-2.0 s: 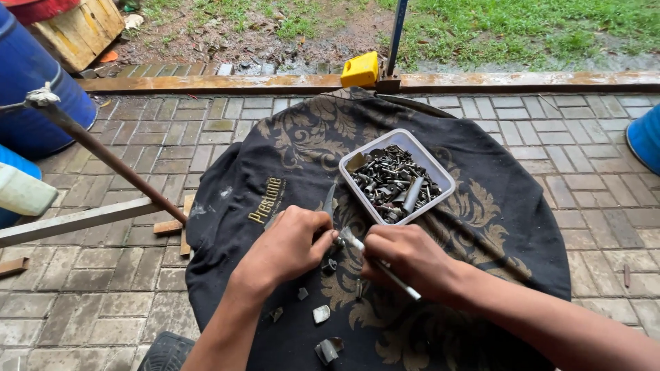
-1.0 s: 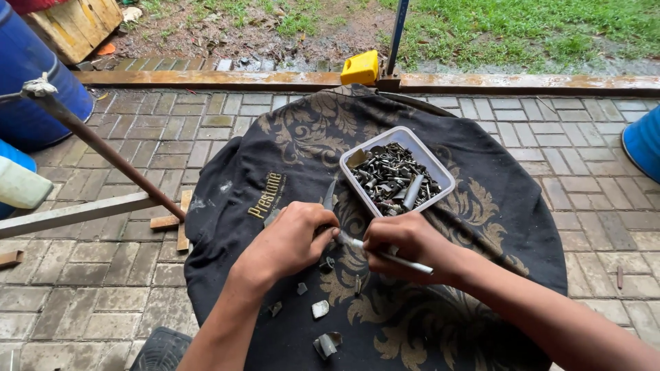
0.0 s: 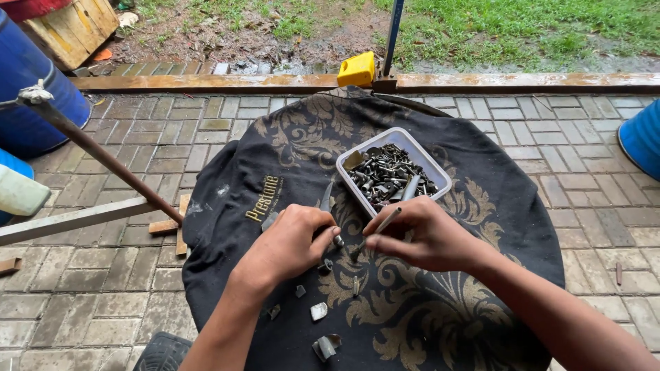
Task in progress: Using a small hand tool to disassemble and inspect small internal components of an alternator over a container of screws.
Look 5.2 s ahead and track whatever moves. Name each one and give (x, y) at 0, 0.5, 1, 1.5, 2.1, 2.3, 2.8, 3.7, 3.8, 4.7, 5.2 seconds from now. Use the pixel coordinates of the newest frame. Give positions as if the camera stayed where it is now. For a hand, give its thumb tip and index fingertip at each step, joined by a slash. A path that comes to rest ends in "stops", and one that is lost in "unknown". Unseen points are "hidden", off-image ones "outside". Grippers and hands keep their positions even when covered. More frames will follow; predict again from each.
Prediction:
thin silver-handled brush: (378, 229) (381, 222) (384, 221) (386, 221) (388, 218) (385, 223) (386, 226) stops
right hand: (366, 240)/(367, 244) (379, 226)/(372, 226) (380, 226)/(375, 228) (379, 229)/(375, 229) (379, 224)/(376, 225) (379, 231)/(374, 232) (377, 237)/(374, 238) (383, 233)/(379, 236) stops

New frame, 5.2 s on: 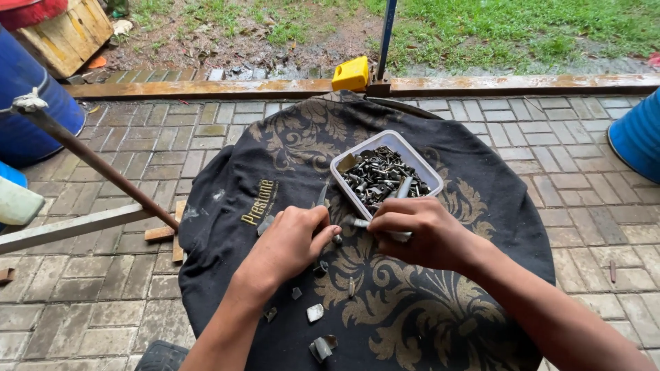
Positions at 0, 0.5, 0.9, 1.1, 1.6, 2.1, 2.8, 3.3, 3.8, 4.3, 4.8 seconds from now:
thin silver-handled brush: (379, 228) (376, 239) (377, 241) (376, 238) (381, 222) (383, 239) (384, 231) (383, 247) (389, 241) (389, 229) (387, 242)
left hand: (334, 228)/(324, 234) (331, 226)/(326, 233) (334, 229)/(330, 235) (333, 227)/(331, 234) (331, 228)/(336, 225) (330, 230)/(335, 234) (327, 230)/(329, 236) stops
right hand: (379, 236)/(372, 237) (377, 244)/(371, 249) (380, 246)/(374, 253) (377, 243)/(372, 251) (375, 226)/(379, 230) (376, 241)/(391, 246) (376, 235)/(393, 242) (376, 249)/(397, 252) (381, 243)/(403, 250) (381, 232)/(400, 237) (376, 247)/(399, 251)

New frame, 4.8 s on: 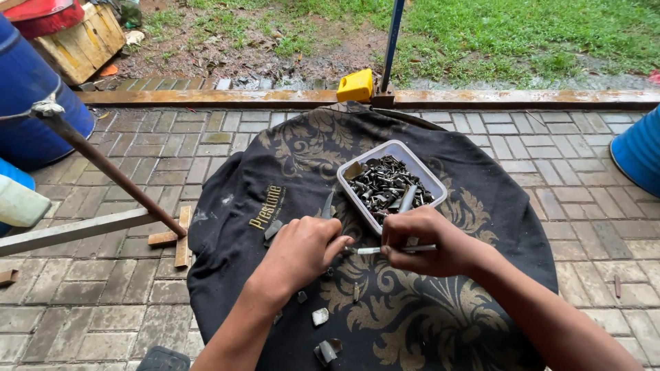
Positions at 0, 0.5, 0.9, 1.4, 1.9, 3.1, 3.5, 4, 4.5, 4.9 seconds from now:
thin silver-handled brush: (392, 249) (396, 245) (392, 251) (393, 253) (392, 242) (390, 258) (391, 255) (391, 270) (393, 253) (391, 258)
right hand: (382, 254)/(404, 258) (388, 245)/(409, 252) (384, 253)/(404, 257) (382, 255)/(406, 261) (388, 242)/(407, 249) (384, 259)/(401, 264) (382, 257)/(402, 263) (383, 270)/(399, 275) (385, 254)/(402, 260) (384, 255)/(399, 264)

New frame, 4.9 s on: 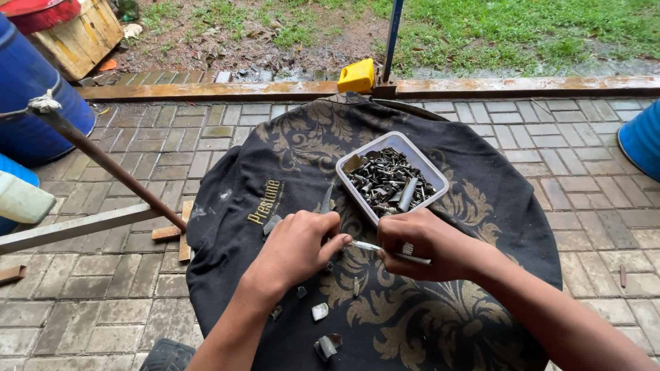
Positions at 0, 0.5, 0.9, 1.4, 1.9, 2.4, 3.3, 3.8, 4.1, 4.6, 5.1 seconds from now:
small cylindrical metal part: hidden hidden hidden hidden (336, 233) (339, 237) (341, 241) stops
left hand: (343, 238)/(330, 241) (346, 234)/(327, 241) (350, 229)/(329, 240) (352, 231)/(332, 237) (341, 237)/(341, 237) (337, 239)/(343, 237) (339, 239)/(337, 237) (338, 240)/(339, 241) stops
right hand: (383, 250)/(398, 259) (381, 248)/(397, 255) (381, 251)/(397, 259) (390, 240)/(401, 248) (383, 248)/(388, 252) (374, 250)/(386, 252) (373, 261)/(387, 266) (380, 265)/(393, 270) (382, 259)/(392, 264) (384, 243)/(395, 248) (372, 255)/(383, 257)

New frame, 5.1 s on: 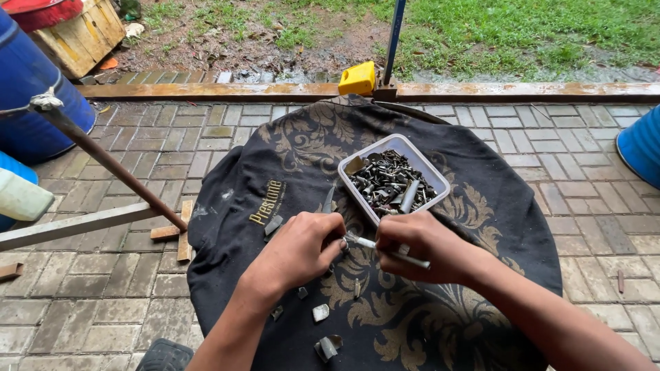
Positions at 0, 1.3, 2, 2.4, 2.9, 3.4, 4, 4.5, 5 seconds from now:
thin silver-handled brush: (388, 251) (393, 256) (394, 251) (394, 254) (393, 260) (384, 272) (383, 277) (377, 279) (392, 256)
right hand: (374, 256)/(386, 258) (380, 258)/(393, 263) (382, 252)/(393, 258) (384, 256)/(393, 261) (384, 261)/(395, 265) (385, 276)/(394, 273) (379, 275)/(391, 276) (368, 272)/(381, 274) (378, 257)/(388, 260)

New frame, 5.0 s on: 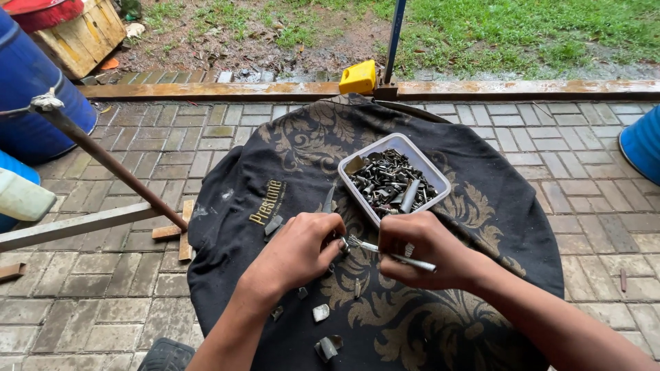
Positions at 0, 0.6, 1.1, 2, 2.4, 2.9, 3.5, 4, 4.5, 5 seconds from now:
thin silver-handled brush: (392, 256) (395, 247) (398, 244) (396, 241) (394, 253) (400, 237) (392, 243) (393, 252) (390, 258) (396, 249)
left hand: (339, 241)/(341, 239) (338, 243)/(342, 241) (339, 243)/(344, 240) (336, 233)/(341, 240) (332, 235)/(344, 237) (346, 251)/(349, 228) (334, 253)/(334, 246) stops
right hand: (377, 257)/(388, 260) (375, 252)/(390, 255) (378, 247)/(394, 251) (378, 243)/(395, 249) (374, 256)/(392, 261) (383, 241)/(397, 244) (377, 249)/(382, 253) (374, 256)/(387, 259) (375, 259)/(389, 262) (377, 253)/(394, 256)

